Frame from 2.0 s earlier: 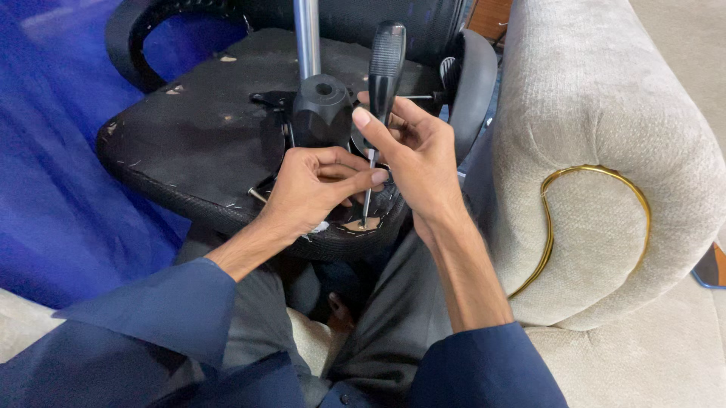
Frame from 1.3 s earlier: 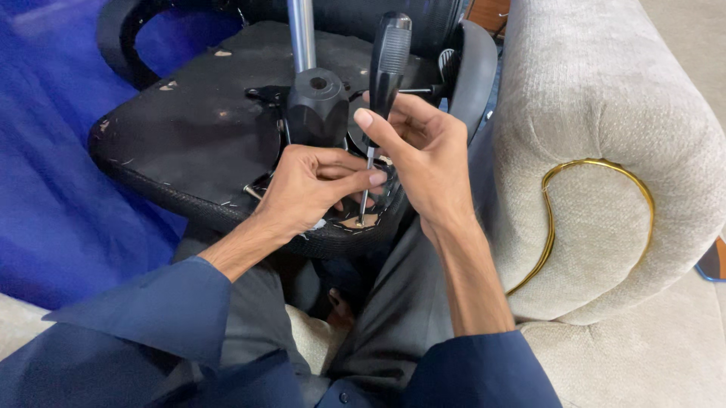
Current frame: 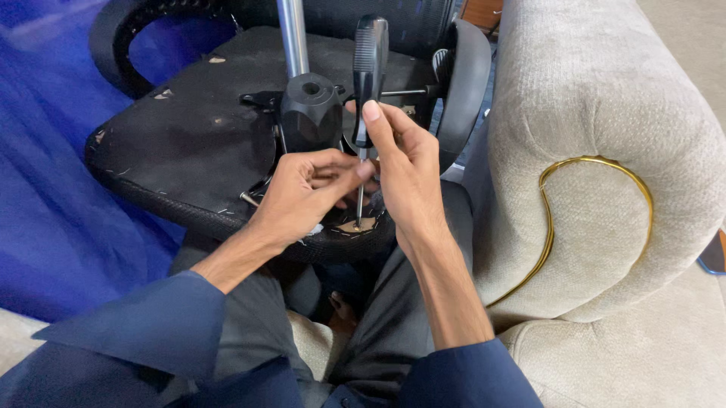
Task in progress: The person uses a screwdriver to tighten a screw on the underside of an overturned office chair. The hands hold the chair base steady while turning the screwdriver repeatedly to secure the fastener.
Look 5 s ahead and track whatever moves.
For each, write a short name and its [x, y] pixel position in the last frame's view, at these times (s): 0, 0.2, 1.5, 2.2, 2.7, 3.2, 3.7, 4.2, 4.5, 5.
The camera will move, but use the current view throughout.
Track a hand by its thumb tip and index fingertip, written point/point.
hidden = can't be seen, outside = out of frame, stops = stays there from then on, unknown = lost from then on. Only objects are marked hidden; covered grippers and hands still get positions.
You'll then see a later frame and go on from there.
black-handled screwdriver: [366, 111] [366, 113] [375, 115] [377, 114] [370, 112] [375, 114] [361, 115] [355, 121] [355, 126] [374, 128]
left hand: [365, 171]/[375, 173] [363, 172]/[376, 169] [369, 181]/[364, 178] [368, 191]/[365, 186] [358, 175]/[374, 164] [371, 191]/[361, 183] [363, 180]/[368, 179] [362, 179]/[376, 176] [366, 196]/[376, 191] [365, 194]/[381, 183]
right hand: [371, 107]/[350, 110] [383, 106]/[373, 96] [362, 113]/[361, 110] [351, 130]/[354, 114] [379, 121]/[357, 111] [353, 123]/[354, 109] [360, 116]/[341, 119] [360, 124]/[345, 118] [366, 120]/[360, 106] [359, 138]/[374, 115]

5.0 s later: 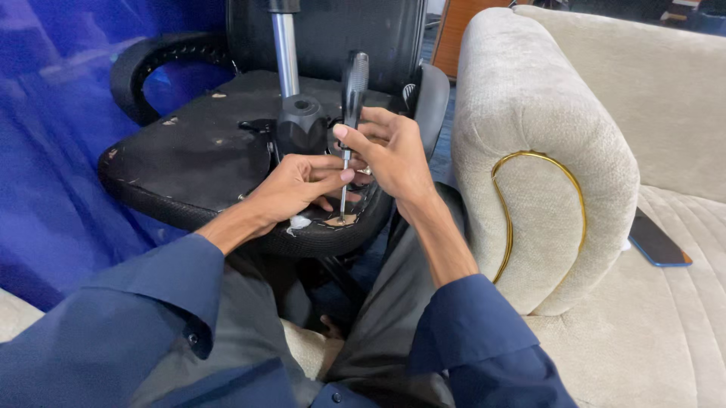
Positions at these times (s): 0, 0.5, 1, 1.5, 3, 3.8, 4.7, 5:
black-handled screwdriver: [351, 125] [351, 123] [338, 121] [339, 120] [344, 123] [340, 122] [336, 124] [329, 128]
left hand: [345, 177]/[358, 171] [353, 184]/[351, 184] [345, 172]/[354, 178] [351, 183]/[342, 185] [344, 181]/[345, 173] [343, 179]/[346, 171] [346, 185]/[339, 183] [336, 173]/[348, 171]
right hand: [339, 130]/[351, 117] [330, 128]/[336, 125] [334, 126]/[338, 100] [324, 129]/[325, 114] [328, 127]/[332, 109] [325, 124]/[326, 117] [319, 125]/[325, 112] [333, 122]/[323, 109]

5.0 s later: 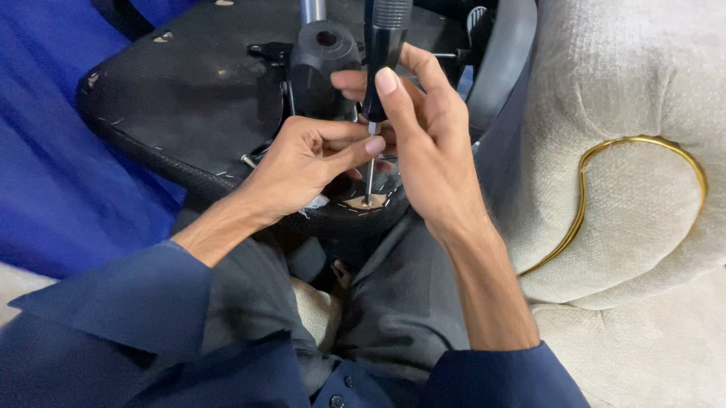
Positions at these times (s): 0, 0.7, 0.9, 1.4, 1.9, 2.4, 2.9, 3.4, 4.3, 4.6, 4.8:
black-handled screwdriver: [379, 82] [404, 71] [397, 67] [400, 68] [407, 70] [416, 65] [404, 71] [400, 68] [425, 74] [418, 65] [438, 72]
left hand: [378, 147]/[393, 142] [379, 136]/[397, 121] [380, 134]/[398, 118] [395, 149]/[389, 144] [392, 133]/[396, 114] [393, 118]/[416, 119] [406, 146]/[413, 144] [403, 114]/[410, 97] [428, 129]/[392, 122] [418, 106]/[439, 112] [428, 114]/[449, 111]
right hand: [388, 74]/[372, 48] [398, 69]/[388, 48] [402, 71]/[406, 42] [381, 79]/[414, 27] [379, 78]/[394, 81] [411, 82]/[446, 4] [394, 77]/[402, 59] [385, 42]/outside [402, 19]/outside [431, 19]/outside [471, 38]/outside

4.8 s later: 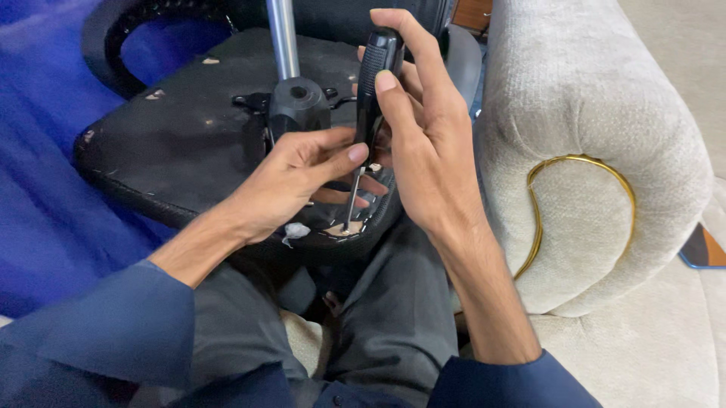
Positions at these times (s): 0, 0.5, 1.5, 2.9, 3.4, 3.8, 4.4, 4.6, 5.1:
black-handled screwdriver: [369, 113] [378, 113] [366, 115] [337, 116] [331, 122] [330, 120] [325, 122] [328, 121] [322, 119]
left hand: [365, 148]/[390, 142] [353, 143]/[371, 142] [365, 165]/[359, 162] [338, 177]/[346, 166] [332, 183]/[345, 169] [336, 186]/[345, 176] [332, 185]/[342, 175] [338, 189]/[338, 181] [318, 169]/[327, 167]
right hand: [385, 87]/[383, 21] [376, 81]/[399, 2] [341, 95]/[377, 17] [316, 126]/[317, 118] [331, 124]/[329, 113] [314, 125]/[321, 117] [311, 139]/[319, 121] [305, 138]/[324, 116] [303, 128]/[318, 115]

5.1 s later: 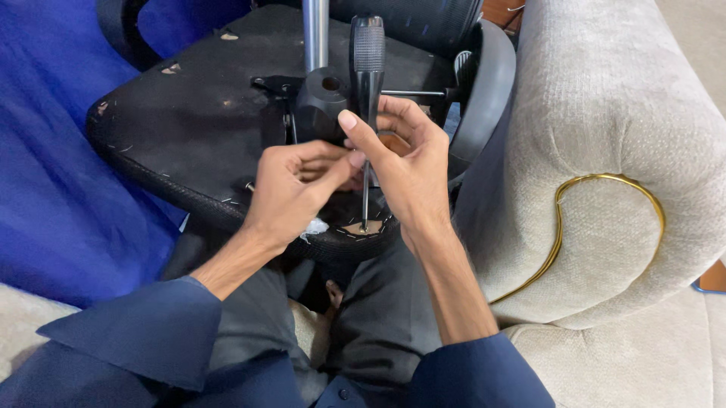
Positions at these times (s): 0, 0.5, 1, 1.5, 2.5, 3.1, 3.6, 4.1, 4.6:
black-handled screwdriver: [366, 111] [377, 111] [389, 101] [389, 99] [439, 102] [386, 117] [355, 133] [372, 126] [427, 114]
chair tilt mechanism with gas cylinder: [323, 108] [324, 111] [330, 122] stops
loose metal bolt: [251, 188] [251, 188] [251, 188] [251, 188] [251, 188] [251, 188] [327, 213] [331, 214] [279, 149]
loose metal bolt: hidden hidden hidden hidden [267, 179] [290, 149] stops
left hand: [355, 162]/[363, 161] [347, 150]/[317, 90] [357, 164]/[318, 99] [355, 164]/[320, 102] [267, 192]/[270, 165] [303, 199]/[298, 186] [327, 222]/[315, 202] [328, 217]/[319, 212] [276, 147]/[266, 144]
right hand: [348, 119]/[361, 106] [378, 95]/[357, 103] [394, 94]/[372, 99] [394, 93]/[367, 102] [412, 108]/[394, 118] [348, 99]/[349, 139] [323, 123]/[366, 138] [338, 111]/[357, 133] [445, 95]/[406, 98]

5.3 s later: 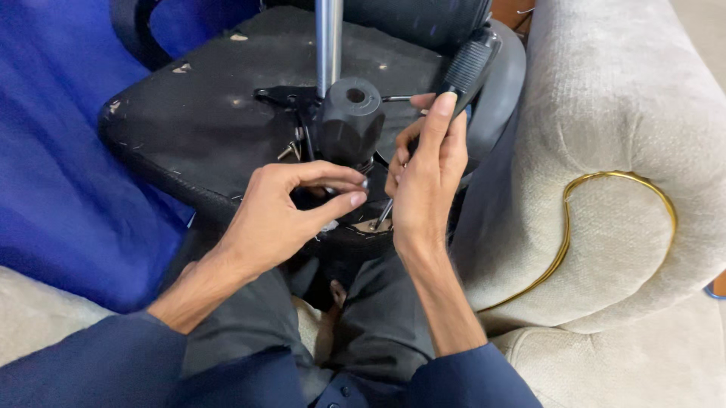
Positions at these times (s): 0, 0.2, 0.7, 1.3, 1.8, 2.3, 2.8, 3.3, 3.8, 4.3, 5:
black-handled screwdriver: [442, 116] [447, 113] [447, 112] [398, 110] [410, 108] [415, 109] [432, 118] [416, 110] [416, 112] [407, 110] [416, 110]
left hand: [359, 199]/[362, 177] [370, 203]/[374, 180] [379, 205]/[391, 188] [380, 203]/[385, 186] [388, 204]/[383, 192] [392, 185]/[403, 181] [400, 199]/[390, 192] [390, 181]/[408, 175] [394, 196]/[390, 187] [386, 180]/[403, 173] [390, 176]/[406, 174]
right hand: [452, 100]/[414, 105] [453, 100]/[414, 104] [449, 104]/[414, 104] [381, 115]/[388, 110] [405, 120]/[409, 94] [400, 127]/[401, 106] [400, 126]/[408, 120] [415, 130]/[413, 113] [395, 131]/[404, 116] [412, 126]/[398, 111] [416, 129]/[406, 114]

